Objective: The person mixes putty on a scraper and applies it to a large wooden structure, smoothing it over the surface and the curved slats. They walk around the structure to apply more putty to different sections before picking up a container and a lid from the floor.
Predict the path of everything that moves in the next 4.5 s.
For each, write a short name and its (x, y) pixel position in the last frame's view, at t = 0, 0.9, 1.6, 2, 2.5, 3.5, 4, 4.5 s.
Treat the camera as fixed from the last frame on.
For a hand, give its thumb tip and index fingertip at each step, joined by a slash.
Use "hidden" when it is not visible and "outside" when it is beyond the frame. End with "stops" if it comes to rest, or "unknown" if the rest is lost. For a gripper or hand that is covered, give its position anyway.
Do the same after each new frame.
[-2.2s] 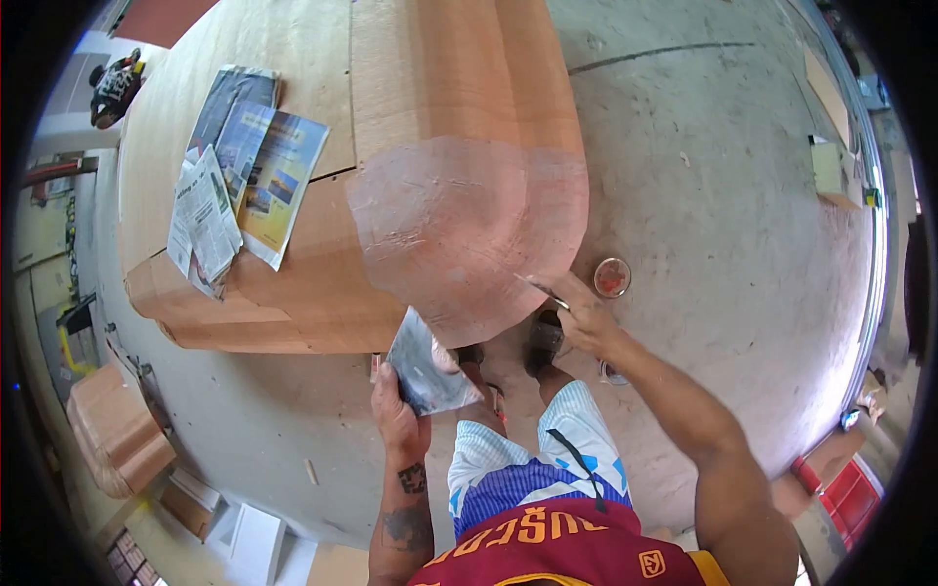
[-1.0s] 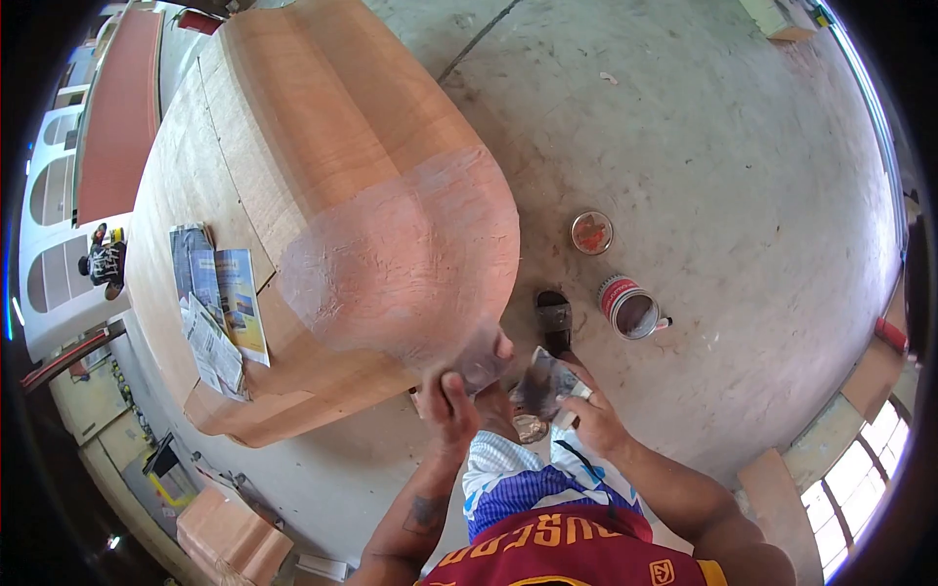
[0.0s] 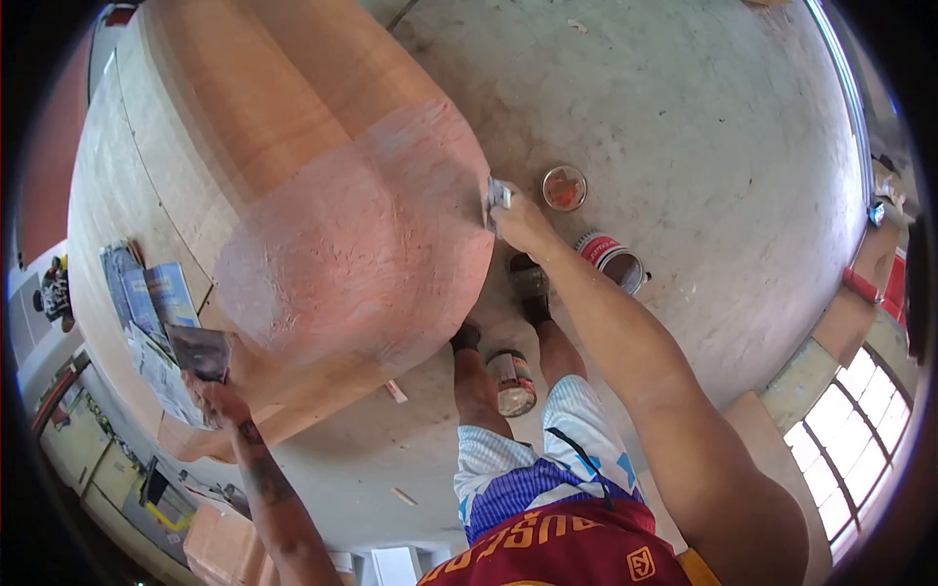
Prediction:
wide metal scraper blade: (199, 352) (199, 349) (201, 348) (200, 346) (202, 346) (503, 492) (568, 512) (581, 509)
small putty scraper with pale grip: (494, 202) (467, 191) (503, 311) (460, 338) (424, 325) (588, 486) (681, 437) (691, 430)
left hand: (194, 367)/(185, 364) (185, 375)/(199, 368) (190, 373)/(203, 366) (189, 371)/(202, 365) (190, 369)/(204, 360) (466, 499)/(483, 490) (541, 523)/(552, 515) (556, 521)/(565, 518)
right hand: (496, 207)/(496, 181) (468, 196)/(476, 173) (505, 317)/(498, 309) (461, 331)/(464, 318) (409, 334)/(436, 313) (596, 501)/(587, 499) (682, 450)/(688, 431) (692, 443)/(700, 423)

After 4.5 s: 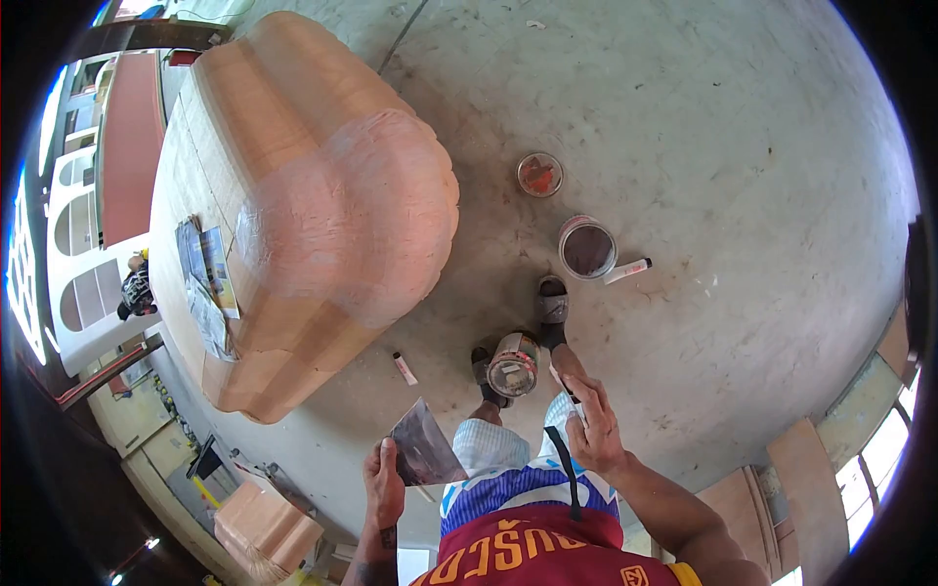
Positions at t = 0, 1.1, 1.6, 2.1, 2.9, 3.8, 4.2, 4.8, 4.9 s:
wide metal scraper blade: (424, 448) (466, 460) (421, 349) (422, 362) (408, 375) (404, 375) (381, 340) (321, 475) (318, 479)
small putty scraper with pale grip: (566, 391) (491, 496) (466, 198) (424, 151) (369, 192) (373, 240) (354, 349) (385, 451) (375, 475)
left hand: (385, 441)/(402, 449) (434, 465)/(452, 450) (395, 348)/(410, 334) (399, 364)/(416, 355) (383, 373)/(403, 369) (376, 383)/(396, 371) (365, 356)/(375, 338) (313, 483)/(320, 474) (314, 491)/(321, 482)
right hand: (578, 414)/(570, 380) (513, 505)/(480, 511) (470, 201)/(456, 185) (422, 151)/(418, 146) (370, 197)/(367, 175) (384, 248)/(372, 228) (372, 351)/(330, 342) (394, 464)/(380, 442) (381, 485)/(368, 461)

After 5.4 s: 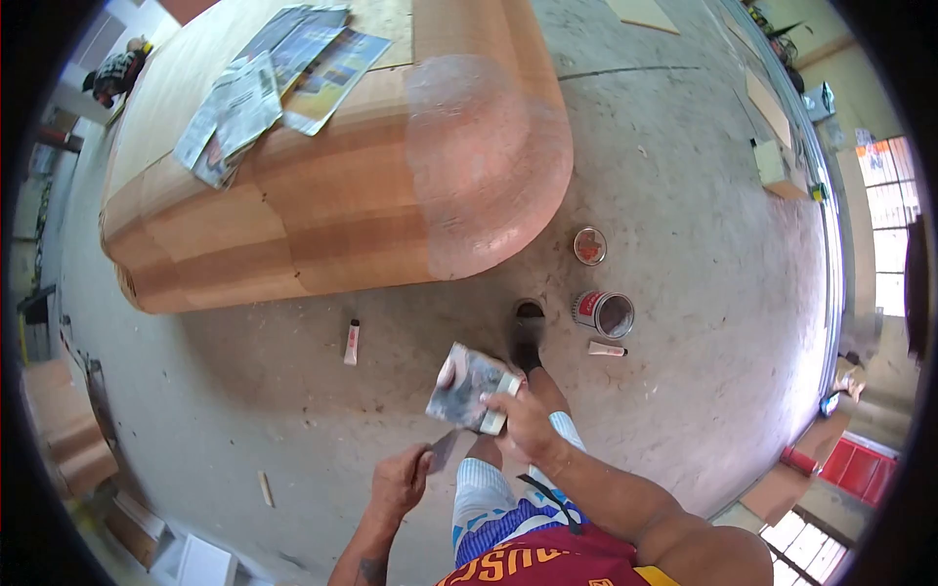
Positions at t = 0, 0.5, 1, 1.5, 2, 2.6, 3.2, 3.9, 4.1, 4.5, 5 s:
wide metal scraper blade: (441, 450) (460, 356) (435, 324) (333, 264) (337, 227) (372, 223) (452, 131) (463, 157) (451, 163) (430, 174) (416, 179)
small putty scraper with pale grip: (472, 390) (488, 187) (474, 141) (480, 164) (527, 149) (522, 145) (507, 105) (545, 141) (539, 123) (528, 125) (524, 119)
left hand: (429, 456)/(428, 450) (439, 349)/(437, 363) (414, 308)/(411, 331) (313, 244)/(305, 266) (325, 199)/(312, 219) (357, 194)/(344, 215) (421, 110)/(438, 121) (434, 130)/(450, 144) (421, 141)/(437, 154) (395, 157)/(414, 166) (380, 161)/(401, 172)
right hand: (485, 400)/(475, 368) (490, 189)/(492, 175) (467, 147)/(484, 140) (472, 156)/(487, 157) (524, 149)/(524, 150) (519, 145)/(526, 147) (513, 142)/(511, 91) (548, 138)/(549, 136) (542, 124)/(543, 125) (531, 122)/(526, 131) (524, 117)/(519, 123)

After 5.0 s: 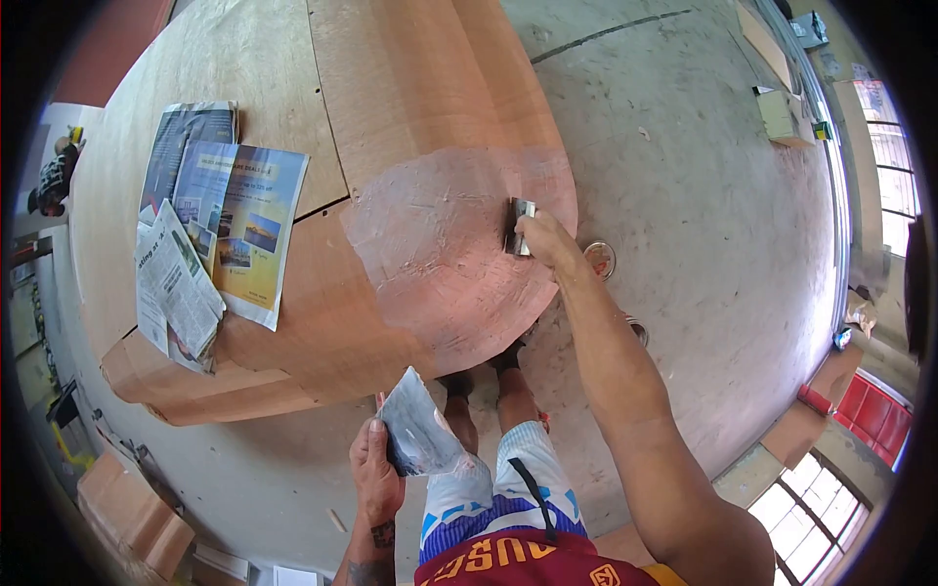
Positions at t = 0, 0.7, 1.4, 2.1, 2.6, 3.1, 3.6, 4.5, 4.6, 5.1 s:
wide metal scraper blade: (418, 429) (423, 434) (425, 435) (407, 449) (352, 442) (319, 424) (379, 444) (456, 411) (455, 407) (469, 399)
small putty scraper with pale grip: (519, 227) (525, 217) (512, 238) (498, 228) (364, 285) (361, 499) (469, 454) (543, 266) (542, 263) (530, 266)
left hand: (373, 423)/(398, 416) (380, 427)/(404, 429) (381, 429)/(405, 427) (363, 444)/(385, 438) (306, 444)/(327, 426) (277, 422)/(300, 404) (343, 472)/(350, 443) (438, 410)/(431, 412) (437, 405)/(429, 409) (453, 395)/(446, 400)
right hand: (519, 227)/(513, 231) (529, 213)/(521, 218) (515, 263)/(522, 208) (486, 221)/(491, 223) (371, 296)/(366, 284) (381, 492)/(321, 498) (479, 479)/(471, 438) (556, 293)/(532, 280) (558, 289)/(535, 277) (549, 291)/(524, 278)

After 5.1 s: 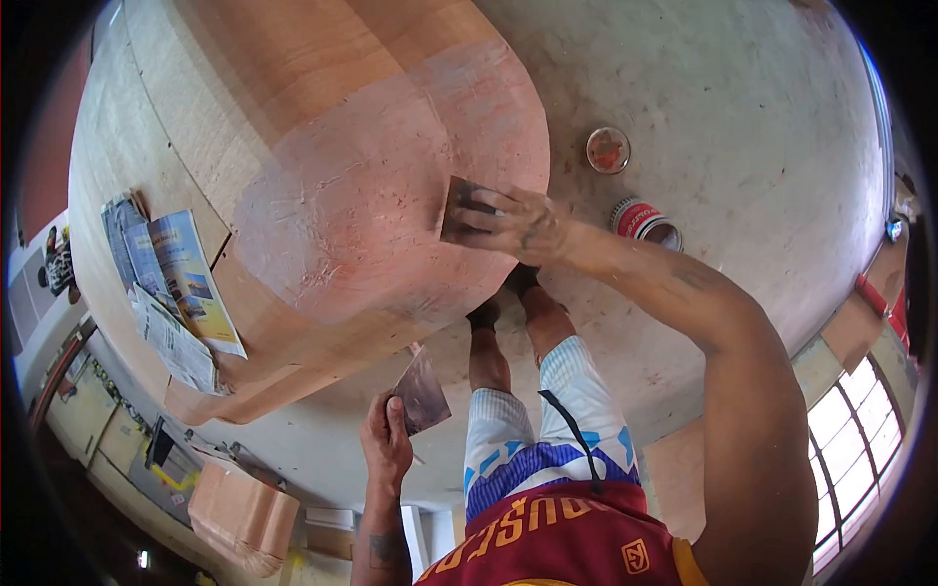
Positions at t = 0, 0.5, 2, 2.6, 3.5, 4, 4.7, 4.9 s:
wide metal scraper blade: (421, 394) (426, 399) (534, 448) (466, 514) (543, 539) (561, 526) outside (541, 561)
small putty scraper with pale grip: (469, 212) (486, 189) (579, 509) (672, 462) (697, 494) (675, 490) (686, 397) (631, 466)
left hand: (395, 398)/(399, 397) (398, 406)/(401, 403) (506, 438)/(519, 441) (454, 513)/(447, 510) (528, 545)/(534, 541) (554, 533)/(553, 530) outside (529, 572)/(536, 566)
right hand: (505, 237)/(462, 234) (524, 212)/(477, 214) (582, 509)/(589, 501) (673, 465)/(676, 453) (697, 500)/(698, 487) (678, 496)/(676, 484) (700, 406)/(697, 397) (643, 469)/(636, 464)

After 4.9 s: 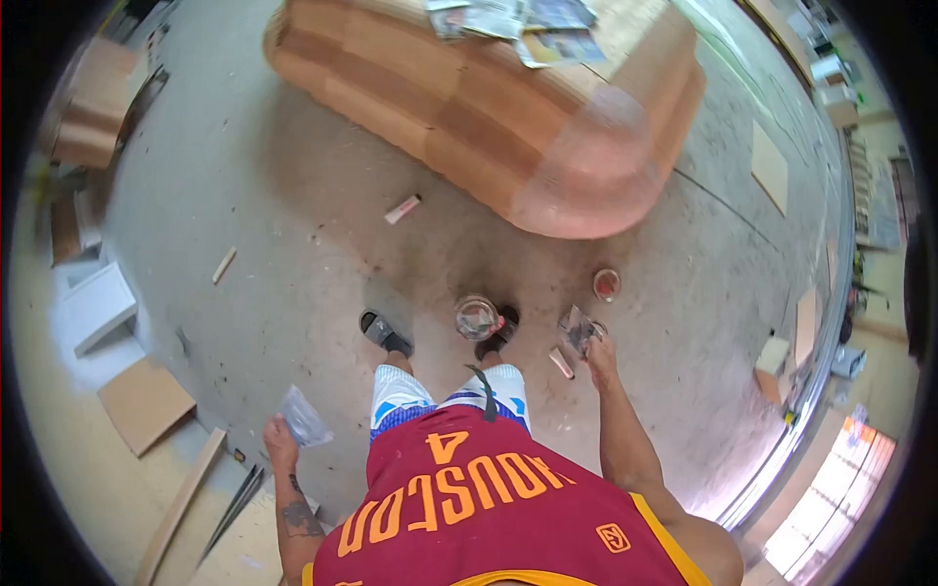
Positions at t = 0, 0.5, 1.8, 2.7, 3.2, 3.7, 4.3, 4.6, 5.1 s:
wide metal scraper blade: (303, 419) (277, 443) (161, 250) (124, 175) (126, 164) (136, 98) (139, 73) (151, 65) (156, 40)
small putty scraper with pale grip: (582, 331) (484, 325) (274, 66) (193, 136) (194, 102) (205, 19) (146, 90) (154, 58) (164, 101)
left hand: (279, 414)/(284, 422) (256, 440)/(268, 445) (148, 254)/(153, 259) (116, 169)/(120, 175) (118, 162)/(123, 166) (130, 95)/(132, 100) (136, 69)/(138, 72) (150, 59)/(150, 64) (154, 34)/(154, 39)
right hand: (590, 338)/(582, 336) (494, 321)/(488, 312) (274, 65)/(276, 64) (191, 135)/(199, 130) (192, 101)/(196, 103) (203, 18)/(209, 17) (144, 88)/(150, 90) (147, 61)/(156, 58) (162, 99)/(167, 101)

